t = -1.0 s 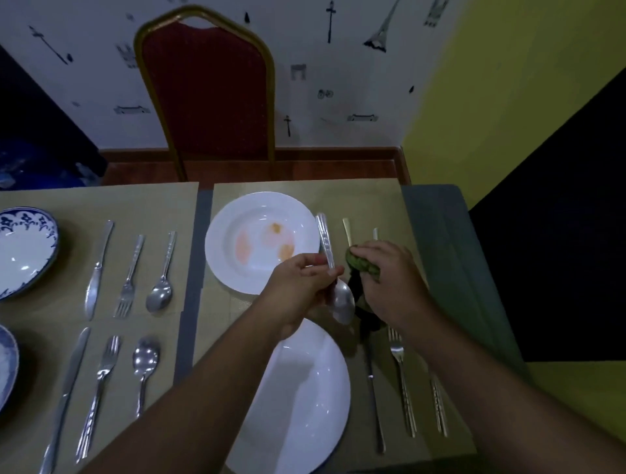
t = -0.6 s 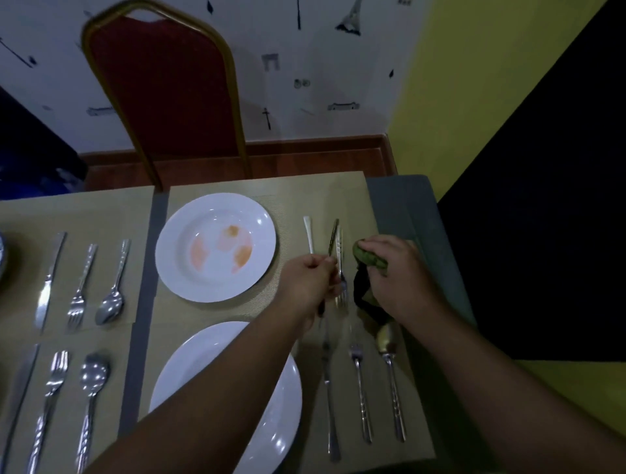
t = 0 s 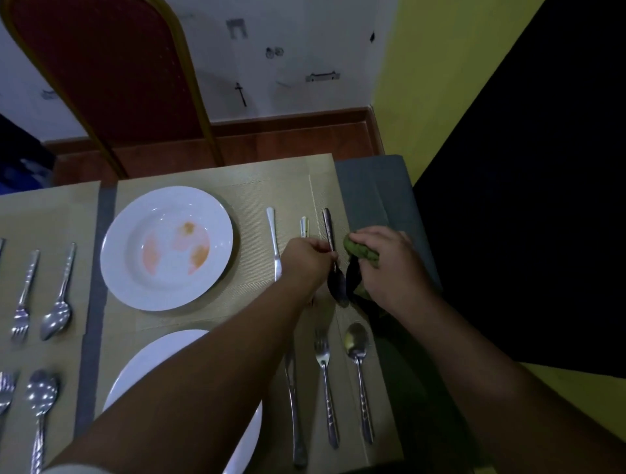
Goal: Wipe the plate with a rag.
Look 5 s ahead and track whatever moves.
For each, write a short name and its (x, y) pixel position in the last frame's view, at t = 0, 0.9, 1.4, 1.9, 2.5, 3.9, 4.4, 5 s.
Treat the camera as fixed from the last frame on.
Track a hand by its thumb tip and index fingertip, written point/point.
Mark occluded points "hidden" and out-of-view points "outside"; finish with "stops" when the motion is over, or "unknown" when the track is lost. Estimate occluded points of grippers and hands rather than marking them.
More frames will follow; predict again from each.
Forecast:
green and black rag: (358, 268) (243, 272) (171, 277) (156, 302) (142, 360) (169, 348) (147, 326) (197, 290)
small white plate: (167, 248) (167, 248) (178, 247) (171, 297) (202, 349) (145, 341) (148, 269) (165, 243)
left hand: (335, 254)/(333, 250) (95, 254)/(161, 265) (120, 279)/(128, 268) (66, 331)/(85, 317) (82, 381)/(111, 366) (52, 394)/(75, 378) (70, 306)/(91, 294) (108, 272)/(124, 269)
right hand: (367, 260)/(351, 235) (252, 255)/(229, 237) (184, 264)/(170, 254) (149, 278)/(139, 253) (146, 359)/(129, 345) (167, 323)/(152, 317) (143, 290)/(121, 281) (194, 264)/(180, 250)

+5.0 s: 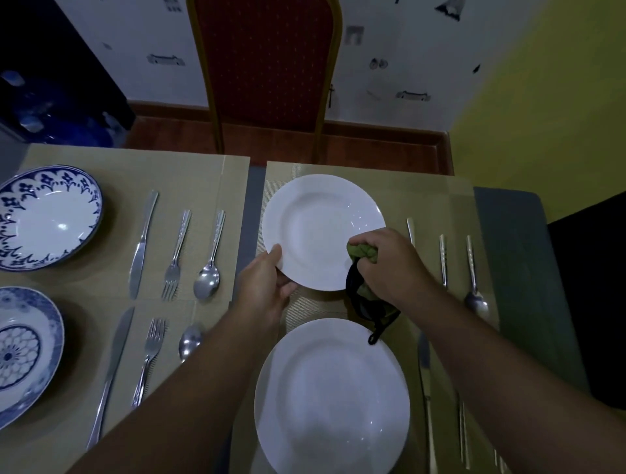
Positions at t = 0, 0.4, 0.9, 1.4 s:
green and black rag: (364, 285) (373, 295) (487, 380) (564, 450)
left hand: (279, 248)/(285, 248) (233, 261)/(271, 271) (370, 295)/(396, 307) (570, 405)/(550, 398)
right hand: (367, 259)/(350, 243) (377, 268)/(359, 250) (495, 357)/(478, 326) (561, 435)/(558, 396)

